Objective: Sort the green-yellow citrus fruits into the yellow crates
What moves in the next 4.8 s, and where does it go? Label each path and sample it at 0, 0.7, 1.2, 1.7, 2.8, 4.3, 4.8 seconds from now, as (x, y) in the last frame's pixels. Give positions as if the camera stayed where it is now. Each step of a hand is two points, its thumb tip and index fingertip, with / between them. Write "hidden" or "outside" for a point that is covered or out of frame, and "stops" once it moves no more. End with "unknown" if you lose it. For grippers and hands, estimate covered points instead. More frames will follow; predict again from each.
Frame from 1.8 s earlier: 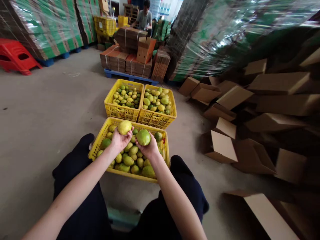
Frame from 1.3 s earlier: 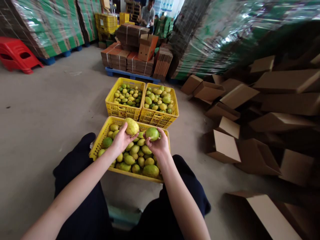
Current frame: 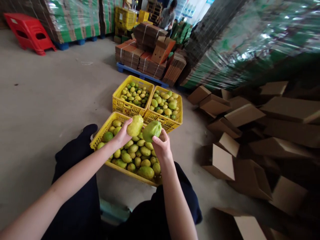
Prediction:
yellow lemon: (135, 126) (137, 124) (135, 124) (133, 130) (129, 128) (118, 122) (122, 128)
green citrus fruit: (152, 131) (154, 136) (154, 133) (153, 135) (150, 137) (138, 123) hidden
left hand: (133, 117)/(139, 118) (143, 134)/(140, 117) (141, 128)/(136, 117) (134, 120)/(139, 121) (127, 118)/(133, 113) (116, 115)/(118, 113) (118, 121)/(121, 120)
right hand: (152, 136)/(157, 126) (143, 138)/(153, 128) (146, 135)/(155, 125) (156, 128)/(154, 127) (155, 130)/(153, 126) (142, 107)/(139, 112) (133, 153)/(134, 156)

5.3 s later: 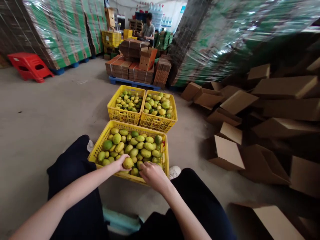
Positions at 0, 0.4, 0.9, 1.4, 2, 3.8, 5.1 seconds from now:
large bumpy green citrus fruit: (107, 145) (107, 145) (107, 145) (107, 145) (107, 145) (180, 142) (147, 136)
left hand: (128, 154)/(128, 153) (131, 148)/(132, 147) (146, 116)/(147, 118) (118, 163)/(116, 161) (115, 167)/(115, 162) unknown
right hand: (141, 172)/(141, 172) (131, 202)/(133, 197) (134, 193)/(136, 187) (136, 196)/(135, 187) (136, 169)/(137, 165) (188, 130)/(176, 129) (152, 124)/(147, 125)

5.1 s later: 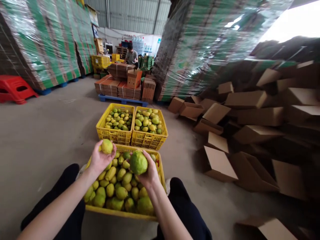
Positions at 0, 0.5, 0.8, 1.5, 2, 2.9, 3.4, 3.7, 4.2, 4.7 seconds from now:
large bumpy green citrus fruit: (138, 163) (144, 164) (141, 164) (134, 162) (133, 158) (133, 163) (131, 164) (130, 165) stops
small yellow-green lemon: (106, 147) (121, 162) (121, 159) (123, 165) (121, 167) (119, 167) (117, 167) stops
left hand: (105, 142)/(112, 141) (123, 155)/(126, 153) (119, 150)/(124, 150) (120, 152)/(131, 152) (124, 160)/(128, 153) (124, 163)/(126, 149) (122, 162)/(126, 152) (122, 160)/(126, 154) stops
right hand: (142, 150)/(138, 151) (148, 151)/(142, 150) (144, 150)/(138, 151) (140, 152)/(135, 153) (125, 158)/(134, 149) (124, 171)/(134, 152) (123, 176)/(130, 151) (133, 157)/(129, 151) (132, 155)/(127, 151) (128, 160)/(127, 150)

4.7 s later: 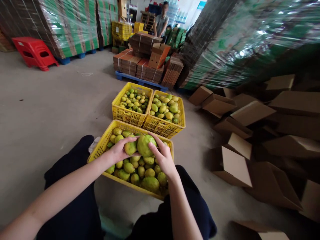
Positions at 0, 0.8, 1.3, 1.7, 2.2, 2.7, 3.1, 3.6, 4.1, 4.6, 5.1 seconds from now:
large bumpy green citrus fruit: (146, 145) (145, 146) (145, 146) (144, 144) (153, 140) (155, 139) (155, 138) (146, 143) (156, 136) (153, 139) (151, 149)
small yellow-green lemon: (130, 145) (129, 147) (128, 146) (129, 146) (134, 135) (136, 131) (134, 137) (131, 140) (135, 131) (132, 134) (127, 142)
left hand: (136, 139)/(141, 135) (134, 139)/(139, 136) (134, 139)/(140, 136) (134, 137)/(138, 135) (142, 143)/(138, 129) (136, 134)/(135, 124) (135, 132)/(137, 131) (130, 132)/(135, 139) (135, 129)/(138, 125) (131, 124)/(135, 128) (130, 127)/(132, 135)
right hand: (147, 142)/(145, 132) (143, 157)/(145, 132) (144, 158)/(147, 132) (135, 152)/(144, 134) (146, 143)/(158, 130) (153, 144)/(160, 132) (162, 139)/(155, 131) (152, 133)/(145, 138) (162, 137)/(161, 132) (159, 135)/(158, 134) (162, 134)/(148, 139)

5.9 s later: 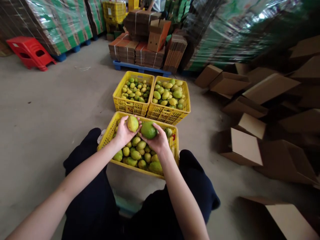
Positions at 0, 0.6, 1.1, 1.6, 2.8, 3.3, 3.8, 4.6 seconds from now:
large bumpy green citrus fruit: (149, 130) (155, 129) (164, 124) (156, 132) (158, 134) (156, 133) (156, 135) (155, 139)
small yellow-green lemon: (133, 123) (136, 121) (140, 123) (134, 126) (131, 126) (132, 125) (130, 127) (131, 131)
left hand: (128, 116)/(135, 114) (134, 116)/(139, 118) (135, 119)/(140, 118) (132, 117)/(141, 119) (128, 118)/(134, 120) (126, 118)/(131, 119) (129, 119)/(134, 122) (133, 119)/(136, 125)
right hand: (153, 122)/(151, 123) (161, 119)/(157, 123) (173, 120)/(166, 117) (159, 127)/(153, 124) (163, 122)/(157, 125) (157, 127)/(156, 126) unknown

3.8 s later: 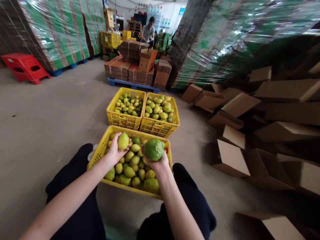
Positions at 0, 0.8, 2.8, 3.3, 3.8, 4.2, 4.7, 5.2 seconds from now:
large bumpy green citrus fruit: (148, 149) (147, 154) (157, 146) (134, 163) (160, 129) hidden hidden hidden
small yellow-green lemon: (123, 141) (123, 146) (114, 147) hidden hidden hidden hidden hidden
left hand: (122, 133)/(127, 136) (126, 134)/(129, 140) (124, 144)/(123, 146) (123, 176)/(122, 178) (122, 172)/(125, 170) (122, 172)/(125, 167) (121, 170)/(123, 170) (123, 170)/(123, 171)

